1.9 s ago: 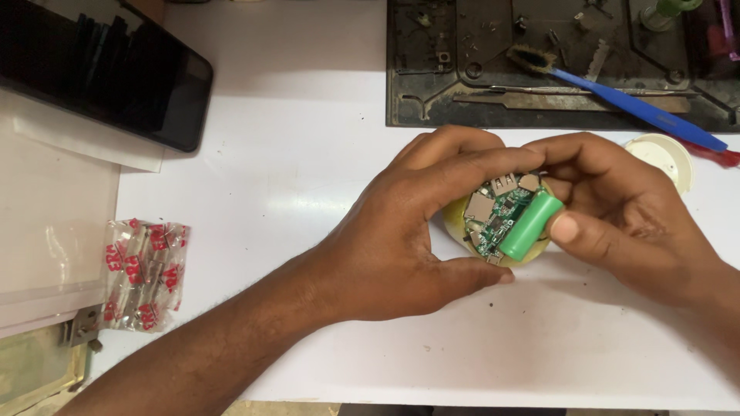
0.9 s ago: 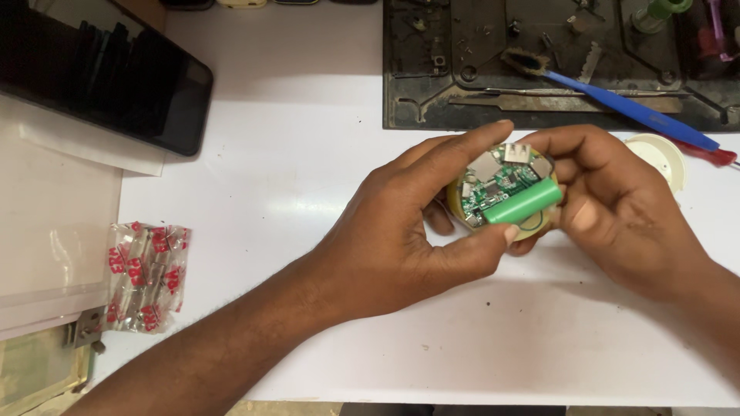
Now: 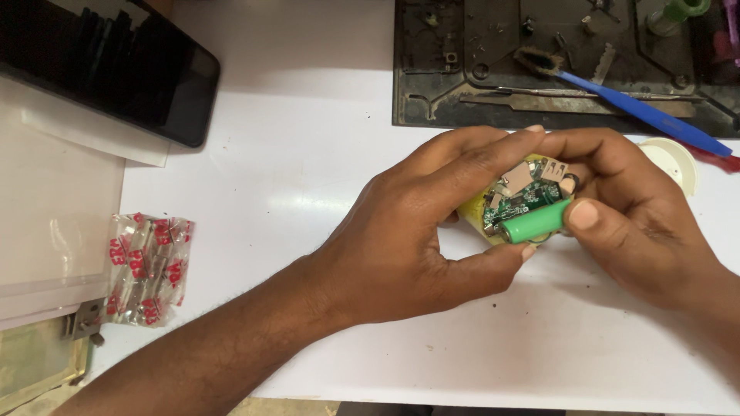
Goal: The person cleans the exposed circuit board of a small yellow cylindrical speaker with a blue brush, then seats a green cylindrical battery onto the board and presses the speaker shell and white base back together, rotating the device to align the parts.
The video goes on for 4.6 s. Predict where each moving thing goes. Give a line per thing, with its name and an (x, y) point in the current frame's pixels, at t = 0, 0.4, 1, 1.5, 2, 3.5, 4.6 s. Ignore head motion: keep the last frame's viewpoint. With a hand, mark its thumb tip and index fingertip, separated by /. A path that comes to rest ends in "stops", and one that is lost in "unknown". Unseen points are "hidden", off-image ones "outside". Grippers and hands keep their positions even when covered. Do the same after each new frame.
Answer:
yellow crackle-pattern speaker body: (511, 196) (516, 192) (522, 166) (518, 169) (521, 176) (521, 193) (515, 188)
green cylindrical battery: (536, 221) (538, 222) (551, 187) (544, 189) (556, 195) (563, 214) (562, 208)
left hand: (522, 258)/(540, 137) (525, 258)/(547, 141) (517, 228)/(508, 144) (506, 219)/(489, 165) (518, 230)/(505, 168) (526, 253)/(534, 196) (530, 253)/(518, 153)
right hand: (578, 208)/(540, 153) (576, 212)/(542, 151) (610, 174)/(554, 114) (599, 175)/(542, 124) (605, 169)/(539, 139) (576, 212)/(536, 146) (588, 199)/(524, 149)

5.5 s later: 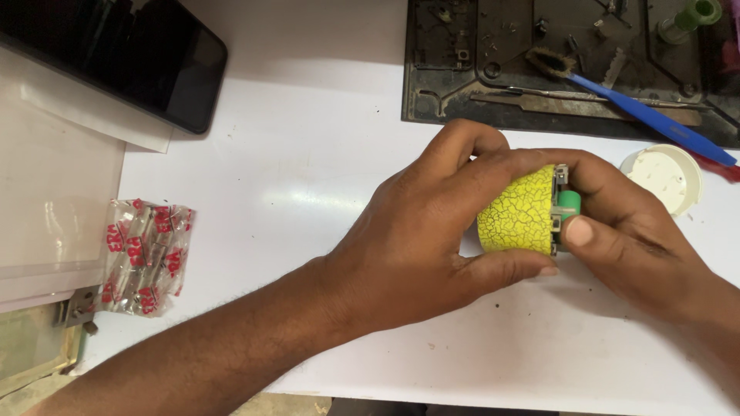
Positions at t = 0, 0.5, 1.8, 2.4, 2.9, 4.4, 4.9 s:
yellow crackle-pattern speaker body: (519, 210) (516, 210) (489, 202) (492, 201) (494, 208) (485, 197) (505, 185)
green cylindrical battery: (568, 205) (564, 202) (540, 205) (547, 200) (565, 193) (528, 204) (535, 220)
left hand: (545, 277)/(553, 159) (537, 274)/(551, 157) (502, 251)/(496, 160) (503, 248)/(488, 169) (488, 252)/(497, 166) (488, 238)/(494, 149) (514, 194)/(524, 172)
right hand: (570, 222)/(520, 171) (562, 221)/(523, 171) (544, 240)/(567, 177) (558, 231)/(603, 160) (599, 208)/(597, 149) (552, 242)/(558, 181) (527, 244)/(545, 240)

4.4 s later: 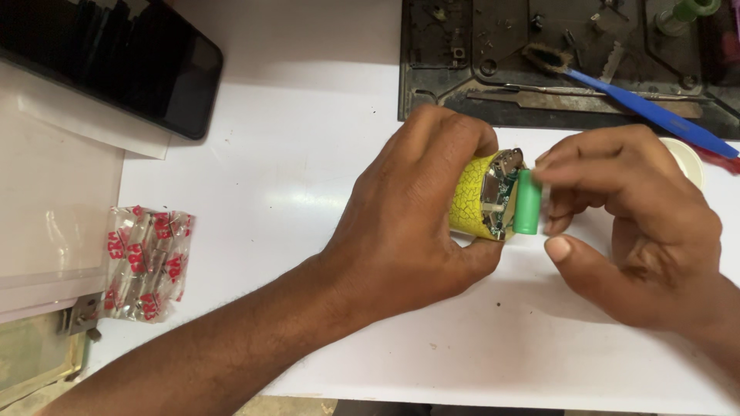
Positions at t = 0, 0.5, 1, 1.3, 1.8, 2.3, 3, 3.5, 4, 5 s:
yellow crackle-pattern speaker body: (483, 196) (502, 184) (490, 184) (495, 204) (497, 212) (510, 223) (530, 213) (514, 219) (512, 219) (509, 214)
green cylindrical battery: (527, 202) (537, 217) (545, 205) hidden hidden hidden hidden hidden hidden hidden
left hand: (488, 237)/(491, 148) (512, 192)/(521, 171) (507, 222)/(489, 135) (492, 247)/(500, 156) (496, 261)/(516, 164) (501, 265)/(537, 165) (550, 271)/(541, 160) (530, 269)/(543, 169) (519, 261)/(556, 171) (531, 259)/(536, 172)
right hand: (553, 240)/(557, 178) (528, 242)/(546, 237) (536, 217)/(560, 194) (537, 245)/(569, 149) (520, 261)/(546, 161) (554, 249)/(563, 168) (575, 200)/(574, 157) (562, 225)/(555, 172) (554, 229)/(562, 178) (540, 232)/(564, 205)

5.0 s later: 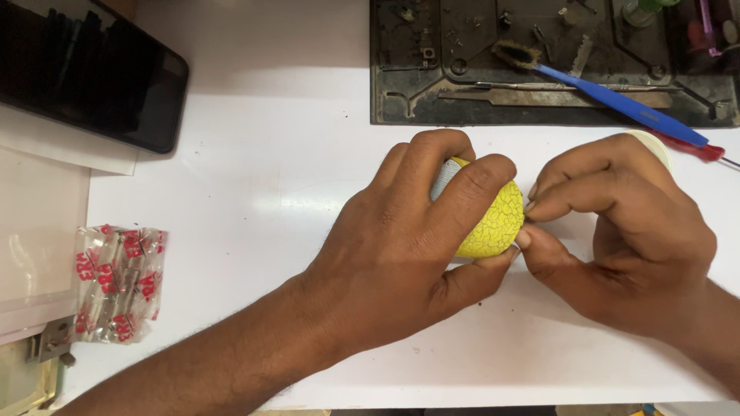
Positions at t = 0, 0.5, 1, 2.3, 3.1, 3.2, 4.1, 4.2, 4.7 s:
yellow crackle-pattern speaker body: (486, 214) (486, 214) (483, 216) (493, 226) (483, 213) (453, 175) (429, 142) (432, 145) (436, 151)
white round base cap: (650, 146) (650, 146) (650, 146) (650, 146) (650, 146) (650, 146) (650, 146) (616, 165) (505, 193)
left hand: (509, 259)/(508, 171) (504, 260)/(505, 171) (506, 265)/(507, 173) (514, 288)/(522, 183) (521, 285)/(503, 153) (515, 251)/(470, 125) (470, 201)/(436, 91) (472, 205)/(439, 96) (474, 211)/(441, 102)
right hand: (519, 229)/(540, 202) (520, 235)/(536, 206) (520, 242)/(532, 215) (527, 243)/(511, 168) (538, 218)/(524, 153) (535, 205)/(530, 149) (576, 169)/(632, 131) (575, 171)/(618, 130) (575, 152)/(556, 136)

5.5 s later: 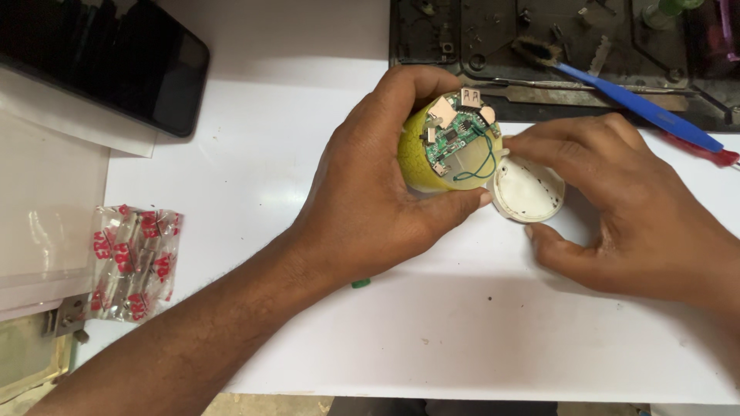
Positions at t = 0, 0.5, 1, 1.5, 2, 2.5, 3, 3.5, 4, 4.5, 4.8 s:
yellow crackle-pattern speaker body: (452, 141) (472, 170) (479, 195) (479, 195) (476, 198) (477, 198) (480, 201) (482, 199) (487, 196) (485, 193) (480, 179)
left hand: (484, 198)/(453, 101) (495, 231)/(482, 114) (501, 248)/(506, 139) (499, 249)/(507, 136) (494, 248)/(507, 136) (500, 252)/(512, 137) (497, 246)/(514, 138) (501, 246)/(515, 138) (505, 241)/(516, 131) (492, 236)/(524, 129) (479, 226)/(526, 134)
right hand: (534, 235)/(515, 151) (542, 218)/(589, 108) (522, 241)/(569, 130) (527, 249)/(566, 143) (521, 249)/(550, 151) (538, 243)/(571, 142) (529, 246)/(560, 149) (526, 243)/(557, 145) (530, 247)/(559, 144) (523, 249)/(567, 147) (530, 243)/(591, 145)

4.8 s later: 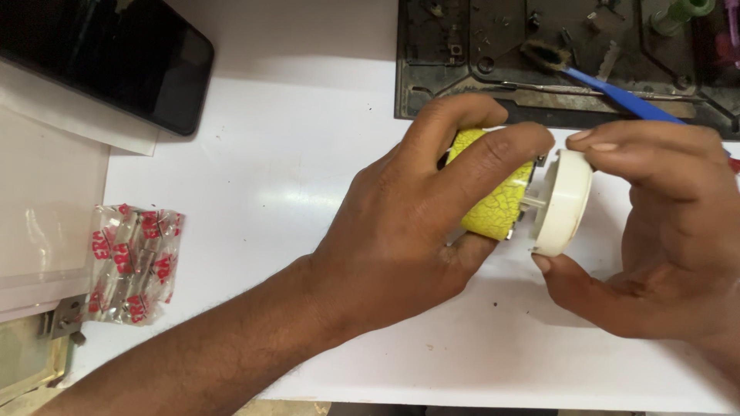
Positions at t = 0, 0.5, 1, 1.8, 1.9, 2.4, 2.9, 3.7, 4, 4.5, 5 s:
yellow crackle-pattern speaker body: (490, 185) (498, 192) (503, 197) (498, 198) (496, 197) (505, 201) (504, 203) (494, 205) (491, 206) (490, 208) (500, 207)
white round base cap: (562, 202) (586, 209) (561, 212) (550, 195) (556, 200) (548, 209) (551, 204) (547, 201) (544, 202) (542, 202) (551, 197)
left hand: (488, 233)/(540, 140) (488, 227)/(514, 134) (493, 225)/(525, 141) (495, 245)/(527, 129) (489, 250)/(516, 133) (497, 230)/(535, 141) (511, 244)/(542, 133) (526, 269)/(512, 146) (524, 271)/(514, 146) (522, 272)/(511, 148) (536, 274)/(526, 161)
right hand: (538, 250)/(605, 153) (568, 270)/(636, 138) (585, 240)/(559, 158) (538, 254)/(566, 150) (546, 260)/(567, 155) (539, 265)/(555, 168) (542, 259)/(551, 162) (549, 258)/(558, 144) (545, 258)/(549, 145) (554, 257)/(541, 153) (572, 250)/(541, 151)

